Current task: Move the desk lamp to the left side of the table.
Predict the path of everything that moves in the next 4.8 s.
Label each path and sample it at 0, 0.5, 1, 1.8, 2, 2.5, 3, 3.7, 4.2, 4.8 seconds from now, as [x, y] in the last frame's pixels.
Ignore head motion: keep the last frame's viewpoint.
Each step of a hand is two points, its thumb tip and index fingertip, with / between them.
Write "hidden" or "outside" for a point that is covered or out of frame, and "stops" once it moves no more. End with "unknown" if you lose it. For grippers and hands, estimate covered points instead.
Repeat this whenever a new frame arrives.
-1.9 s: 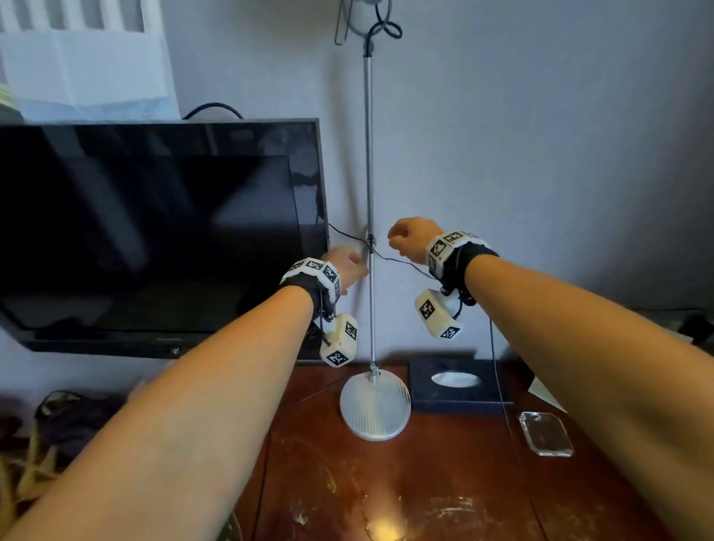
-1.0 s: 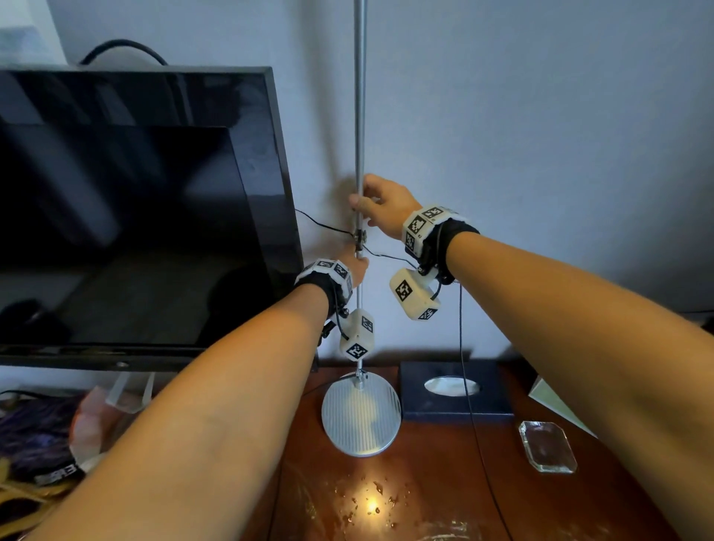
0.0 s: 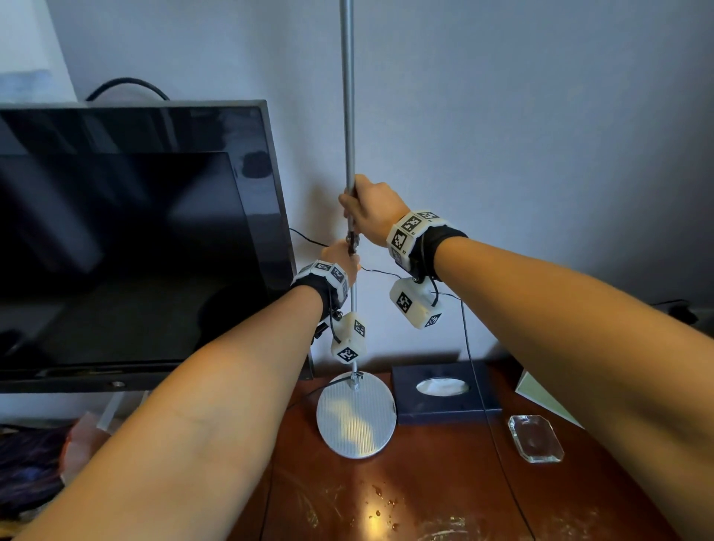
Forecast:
silver desk lamp: [353, 240] [354, 234] [342, 262] [147, 328] [86, 328] [32, 302] [45, 289] [62, 297] [62, 303] [80, 309]
left hand: [349, 255]/[350, 258] [357, 253]/[357, 258] [344, 278]/[349, 281] [177, 337]/[183, 341] [128, 339]/[132, 347] [76, 318]/[71, 327] [79, 304]/[85, 308] [92, 313]/[93, 319] [95, 314]/[91, 326] [105, 319]/[101, 329]
right hand: [341, 195]/[349, 200] [339, 178]/[347, 184] [326, 192]/[332, 200] [51, 260]/[94, 262] outside/[25, 267] outside outside outside/[2, 260] outside outside/[29, 291]

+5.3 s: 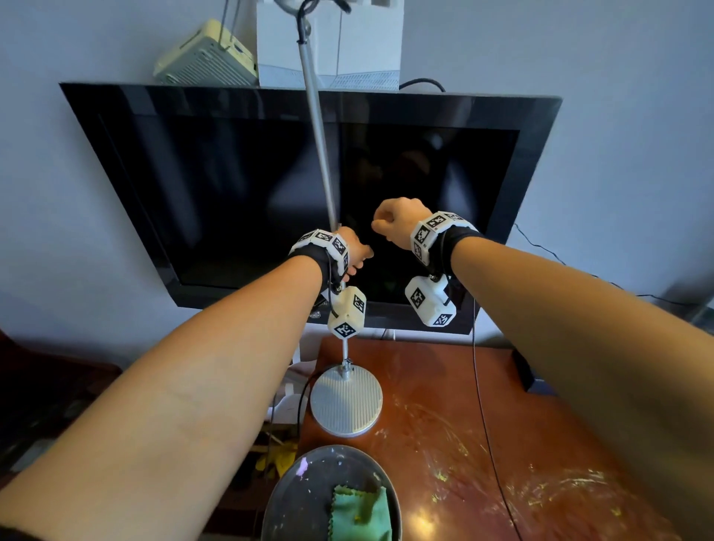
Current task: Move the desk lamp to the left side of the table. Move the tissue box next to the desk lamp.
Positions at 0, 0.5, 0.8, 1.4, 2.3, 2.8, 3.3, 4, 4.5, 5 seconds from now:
dark blue tissue box: [548, 372] [548, 372] [548, 372] [548, 372] [548, 372] [547, 379] [543, 364] [485, 366] [409, 380] [362, 399]
left hand: [369, 253]/[363, 261] [516, 273]/[505, 275] [571, 299]/[555, 298] [579, 320]/[564, 326] [583, 353]/[528, 356] [557, 362]/[546, 369] [563, 346]/[543, 354] [492, 361]/[479, 364] [414, 370]/[381, 382] [353, 390]/[339, 398]
right hand: [374, 222]/[375, 222] [546, 267]/[533, 264] [619, 300]/[603, 296] [642, 331]/[632, 331] [605, 368]/[613, 371] [598, 365]/[609, 376] [599, 347]/[602, 359] [537, 350]/[551, 361] [453, 367]/[473, 378] [399, 385]/[415, 397]

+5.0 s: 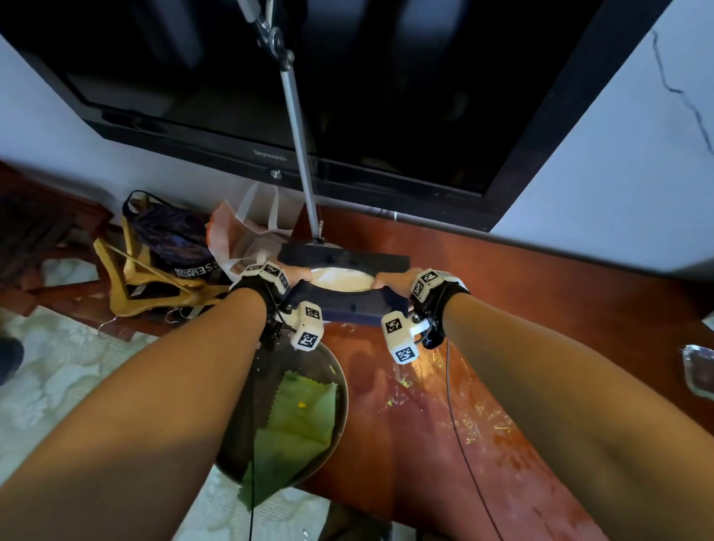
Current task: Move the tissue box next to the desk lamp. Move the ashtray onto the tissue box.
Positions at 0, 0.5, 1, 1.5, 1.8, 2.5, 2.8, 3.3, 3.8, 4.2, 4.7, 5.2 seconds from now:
dark blue tissue box: [343, 282] [316, 283] [318, 282] [302, 276] stops
clear glass ashtray: [702, 371] [702, 371] [702, 371] [702, 371] [702, 371] [702, 371] outside [691, 373] [711, 366] [692, 347] [611, 313] [467, 291]
right hand: [371, 285]/[392, 301] [340, 282]/[356, 294] [343, 281]/[366, 291] [441, 274]/[446, 271] [554, 300]/[551, 303] outside outside outside/[711, 391] outside outside [645, 318]/[638, 317] [490, 295]/[490, 292]

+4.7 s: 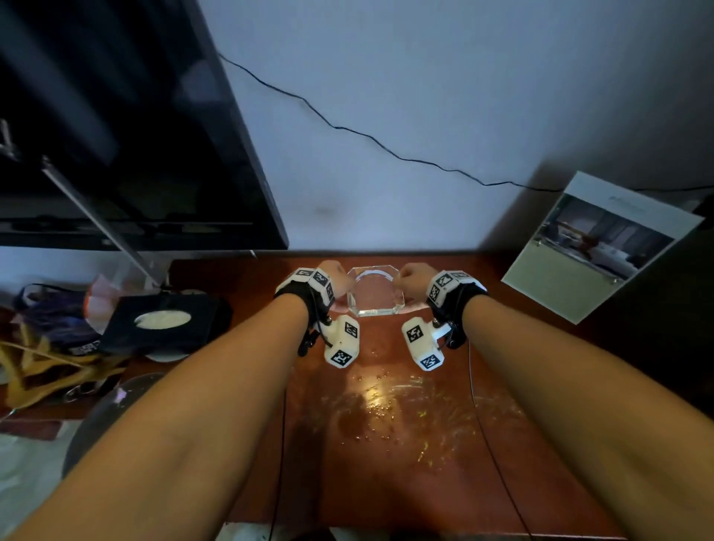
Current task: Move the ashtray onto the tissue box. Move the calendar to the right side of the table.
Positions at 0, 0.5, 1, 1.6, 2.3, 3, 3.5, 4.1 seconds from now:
clear glass ashtray: [375, 290] [263, 299] [184, 318] [181, 319] [173, 317] stops
left hand: [351, 292]/[349, 284] [231, 305]/[232, 295] [160, 324]/[156, 320] [148, 319]/[155, 316] [148, 299]/[147, 302] [238, 240]/[244, 238] [457, 244]/[454, 239] [615, 213]/[584, 208]
right hand: [391, 287]/[391, 288] [278, 298]/[285, 296] [195, 326]/[210, 306] [194, 330]/[206, 316] [193, 308]/[198, 304] [284, 251]/[285, 250] [509, 263]/[505, 256] [657, 258]/[666, 256]

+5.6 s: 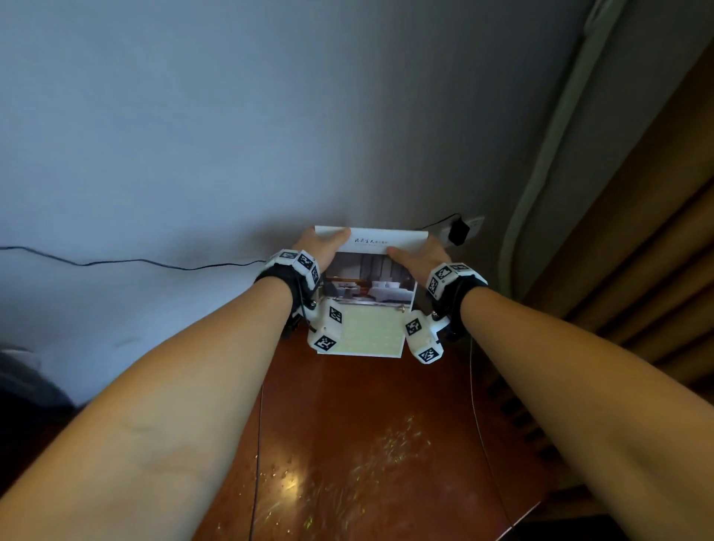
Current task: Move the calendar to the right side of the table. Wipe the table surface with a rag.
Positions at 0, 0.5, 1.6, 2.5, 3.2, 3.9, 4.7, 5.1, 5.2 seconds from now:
standing desk calendar: [366, 292] [313, 342] [22, 490] [20, 476] [25, 465] [33, 459] stops
left hand: [351, 229]/[339, 243] [276, 291]/[263, 281] outside outside outside outside outside outside outside
right hand: [382, 248]/[410, 245] [339, 295]/[367, 265] outside/[38, 403] outside/[30, 420] [30, 433]/[56, 414] outside outside outside outside

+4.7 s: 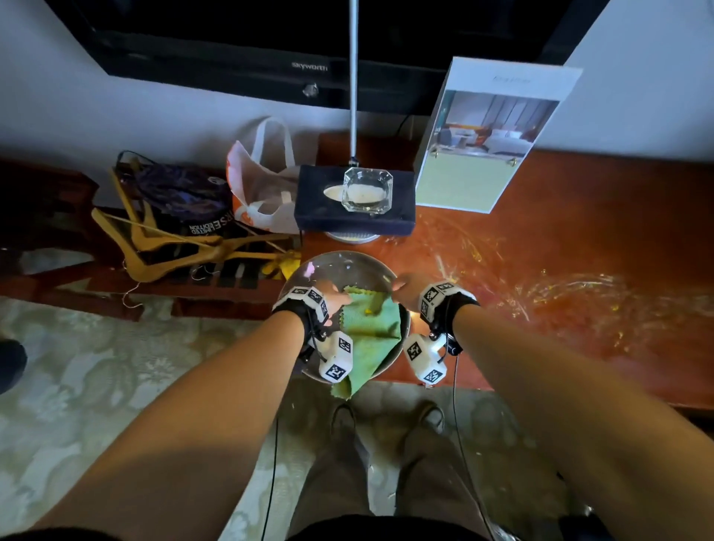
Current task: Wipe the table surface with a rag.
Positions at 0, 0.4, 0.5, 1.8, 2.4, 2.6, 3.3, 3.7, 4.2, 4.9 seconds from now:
green rag: [367, 334] [367, 334] [366, 332] [414, 262] [464, 261] [502, 265] outside outside outside outside
left hand: [352, 300]/[341, 302] [353, 312]/[336, 300] [353, 313]/[335, 299] [403, 248]/[408, 236] [453, 219]/[454, 227] [493, 227]/[498, 225] outside outside outside [693, 278]/[687, 237]
right hand: [392, 294]/[394, 291] [387, 299]/[397, 291] [382, 304]/[393, 298] [435, 261]/[424, 239] [510, 261]/[482, 251] [540, 255]/[517, 257] outside outside outside outside

